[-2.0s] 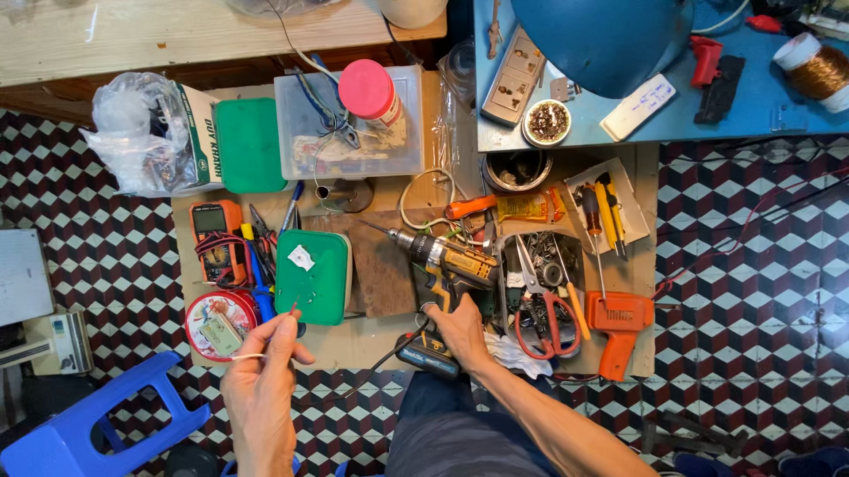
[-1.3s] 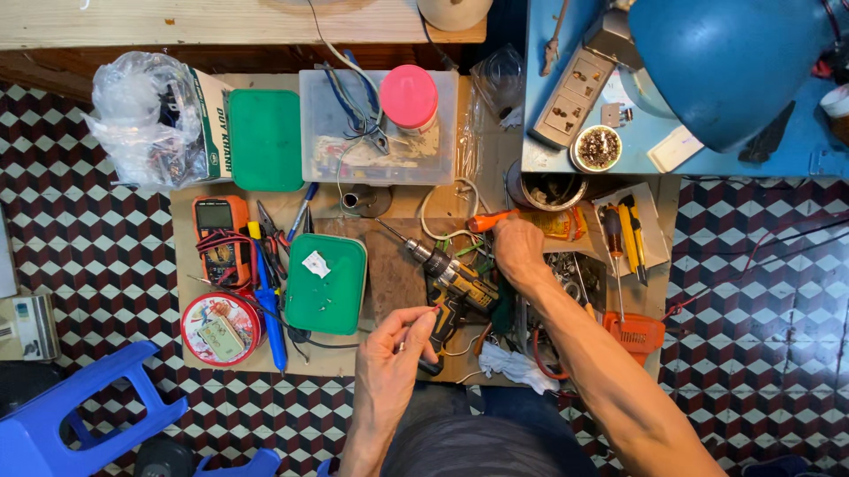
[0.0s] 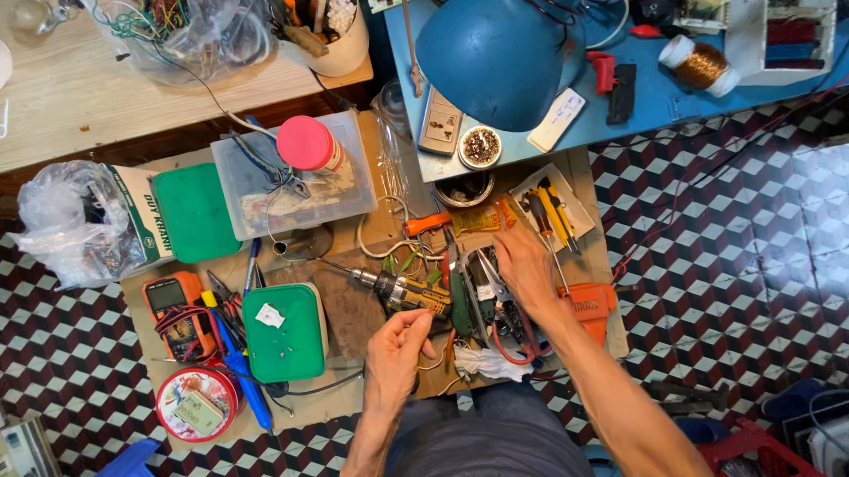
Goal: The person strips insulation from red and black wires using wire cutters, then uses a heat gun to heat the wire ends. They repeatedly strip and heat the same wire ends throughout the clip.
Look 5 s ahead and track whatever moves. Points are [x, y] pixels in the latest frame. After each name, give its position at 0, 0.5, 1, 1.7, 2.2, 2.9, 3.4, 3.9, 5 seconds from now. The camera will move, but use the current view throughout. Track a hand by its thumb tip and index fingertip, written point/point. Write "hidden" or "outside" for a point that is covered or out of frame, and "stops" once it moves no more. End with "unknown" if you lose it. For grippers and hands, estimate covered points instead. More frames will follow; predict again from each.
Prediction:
orange soldering gun: [590, 305] [590, 305] [590, 305] [579, 297] [745, 305] [574, 187] [584, 180] [578, 174] [573, 185]
black cable with thin red-tipped wires: [427, 315] [401, 341] [404, 322] [438, 287] [444, 220] [451, 166] [453, 169] [446, 190] [438, 203]
small yellow-orange plastic packet: [483, 216] [473, 207] [370, 241] [390, 214] stops
left hand: [426, 319]/[433, 313] [399, 348]/[406, 341] [403, 331]/[408, 324] [440, 298]/[441, 288] [439, 230]/[442, 219] [451, 170]/[451, 174] [453, 177]/[453, 179] [447, 194]/[448, 197] [436, 211]/[438, 212]
right hand: [496, 246]/[498, 235] [488, 214]/[482, 205] [388, 263]/[398, 236] [567, 316]/[595, 303] [657, 311]/[663, 268] [533, 212]/[537, 198] [536, 212]/[538, 202] [529, 203]/[533, 195] [533, 208]/[533, 208]

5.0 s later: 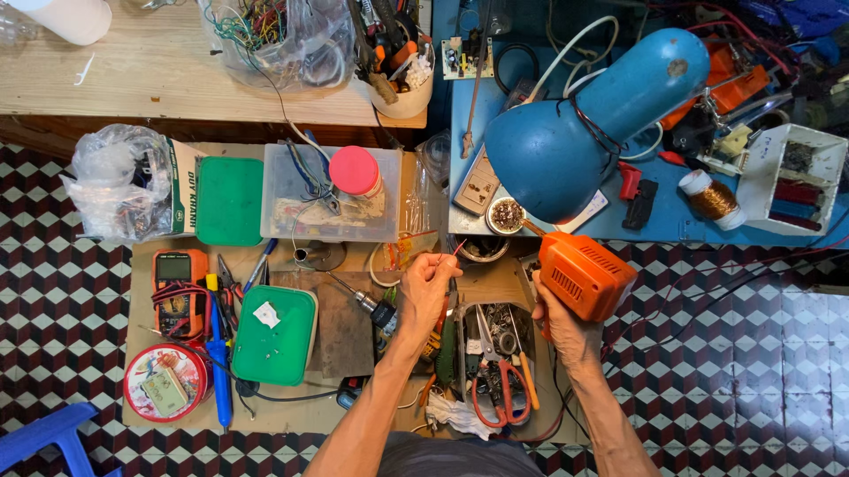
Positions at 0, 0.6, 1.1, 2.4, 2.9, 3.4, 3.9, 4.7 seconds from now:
orange soldering gun: [581, 276] [584, 278] [582, 271] [570, 247] [573, 249] [575, 253] [568, 244] [568, 245]
black cable with thin red-tipped wires: [454, 253] [451, 255] [460, 241] [442, 259] stops
left hand: [450, 260]/[452, 261] [447, 263]/[449, 266] [458, 247]/[460, 251] [439, 264]/[442, 265] stops
right hand: [538, 284]/[539, 283] [541, 282]/[544, 280] [539, 277]/[542, 275] [532, 247]/[541, 246] [532, 247]/[541, 246] [533, 256]/[540, 257] [530, 248]/[540, 251] [529, 249]/[539, 248]

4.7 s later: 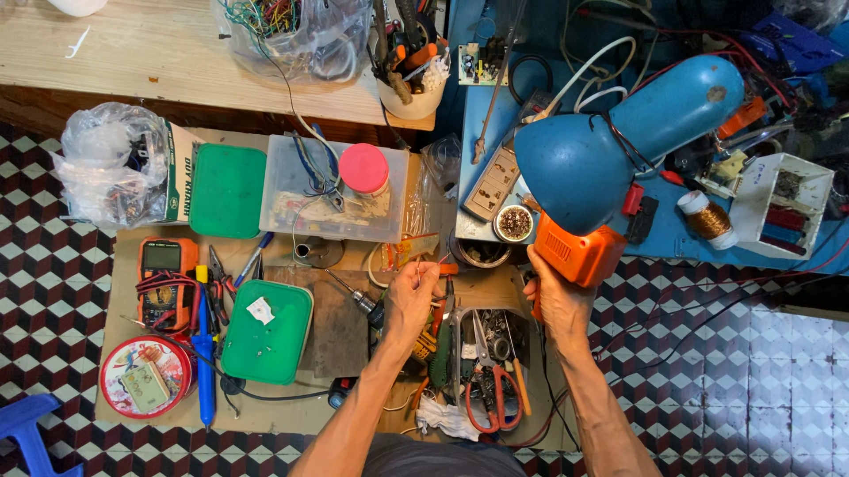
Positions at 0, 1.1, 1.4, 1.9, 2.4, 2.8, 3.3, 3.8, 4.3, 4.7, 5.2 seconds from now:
orange soldering gun: [577, 252] [585, 282] [586, 284] [588, 283] [581, 270] [588, 281] [580, 288] [570, 291] stops
black cable with thin red-tipped wires: [436, 262] [434, 267] [437, 269] [438, 269] [439, 268] [462, 255] [484, 230] [483, 229] [480, 226] [477, 229] [476, 233]
left hand: [434, 269]/[436, 270] [436, 273]/[437, 275] [438, 275]/[439, 276] [439, 274]/[441, 276] [440, 275]/[441, 277] [460, 261]/[461, 259] [481, 234]/[482, 236] [479, 231]/[482, 234] [477, 229]/[478, 233] [474, 233]/[474, 237] [475, 237]/[474, 241]
right hand: [532, 253]/[540, 253] [541, 288]/[546, 283] [540, 288]/[542, 286] [542, 285]/[542, 288] [536, 271]/[536, 274] [543, 284]/[544, 284] [538, 288]/[535, 294] [530, 291]/[527, 297] stops

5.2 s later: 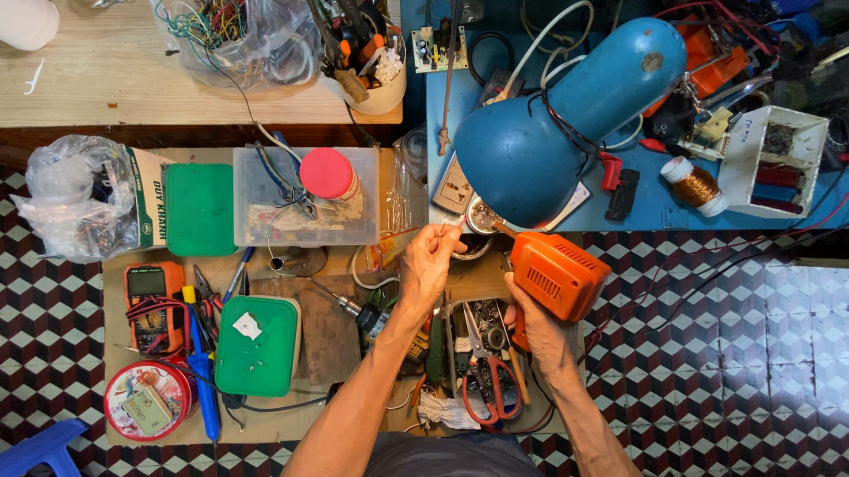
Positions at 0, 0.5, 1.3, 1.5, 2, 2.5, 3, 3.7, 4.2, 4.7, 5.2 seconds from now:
orange soldering gun: [557, 276] [558, 273] [562, 278] [562, 277] [566, 270] [558, 263] [508, 339] [502, 305] stops
red-handled scissors: [484, 367] [484, 367] [484, 367] [484, 367] [484, 367] [484, 367] [484, 367] [478, 361] [517, 461] [509, 329] [509, 307]
black cable with thin red-tipped wires: [458, 227] [456, 228] [454, 231] [454, 232] [452, 231] [443, 232] [397, 297] [380, 321] [439, 273] [476, 231] [480, 226]
left hand: [456, 231]/[457, 234] [453, 234]/[456, 236] [451, 236]/[453, 238] [452, 236]/[454, 239] [448, 237]/[452, 239] [440, 233]/[444, 234] [391, 304]/[397, 301] [375, 328]/[386, 321] [430, 283]/[442, 274] [469, 239]/[481, 237] [473, 233]/[479, 231]
right hand: [510, 284]/[512, 285] [513, 281]/[512, 284] [515, 286]/[516, 292] [517, 285]/[516, 287] [520, 277]/[520, 276] [514, 272]/[520, 266] [509, 357]/[540, 334] [484, 379]/[500, 363] [502, 437]/[502, 431] [489, 321]/[474, 317] [485, 310]/[480, 309]

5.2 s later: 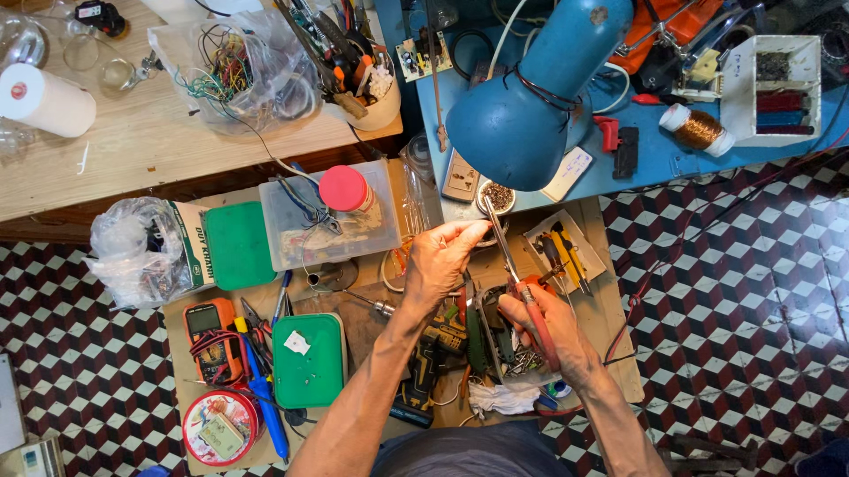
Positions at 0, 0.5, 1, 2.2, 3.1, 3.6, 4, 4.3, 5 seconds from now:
red-handled scissors: [521, 290] [522, 285] [548, 295] [580, 342] [581, 331] [591, 318] [577, 305] [577, 307] [555, 377]
black cable with thin red-tipped wires: [484, 223] [491, 226] [518, 236] [545, 264] [520, 301] [522, 302] [515, 302] [515, 301] [483, 278]
left hand: [479, 230]/[486, 228] [486, 229]/[493, 227] [510, 239]/[517, 238] [536, 266]/[542, 267] [515, 299]/[517, 282] [513, 301]/[526, 299] [506, 313]/[511, 300] [504, 313]/[508, 304] [486, 288]/[489, 283]
right hand: [506, 301]/[503, 302] [515, 297]/[508, 313] [535, 309]/[523, 310] [557, 338]/[542, 358] [535, 328]/[548, 298] [545, 305]/[561, 289] [538, 295]/[550, 277] [538, 293]/[550, 277] [550, 346]/[537, 351]

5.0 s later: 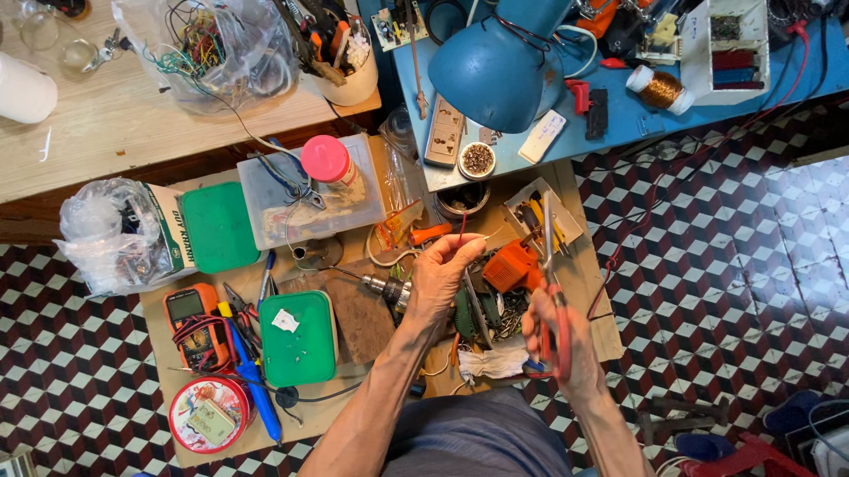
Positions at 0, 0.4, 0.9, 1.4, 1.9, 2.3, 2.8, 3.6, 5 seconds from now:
red-handled scissors: [553, 291] [524, 315] [525, 313] [524, 324] [519, 342] [510, 349] [513, 352] [519, 357] [495, 313]
black cable with thin red-tipped wires: [475, 236] [484, 241] [487, 248] [487, 261] [486, 276] [481, 283] [481, 283] [486, 290] [469, 262]
left hand: [478, 245]/[481, 242] [488, 248]/[489, 242] [491, 259]/[492, 254] [490, 271]/[492, 267] [486, 283]/[489, 275] [480, 292]/[487, 287] [481, 290]/[489, 287] [486, 296]/[493, 294] [467, 268]/[475, 271]
right hand: [543, 294]/[530, 305] [518, 321]/[509, 337] [511, 317]/[512, 336] [517, 331]/[506, 341] [511, 347]/[497, 351] [504, 354]/[493, 370] [506, 354]/[497, 367] [512, 361]/[503, 379] [484, 275]/[486, 259]

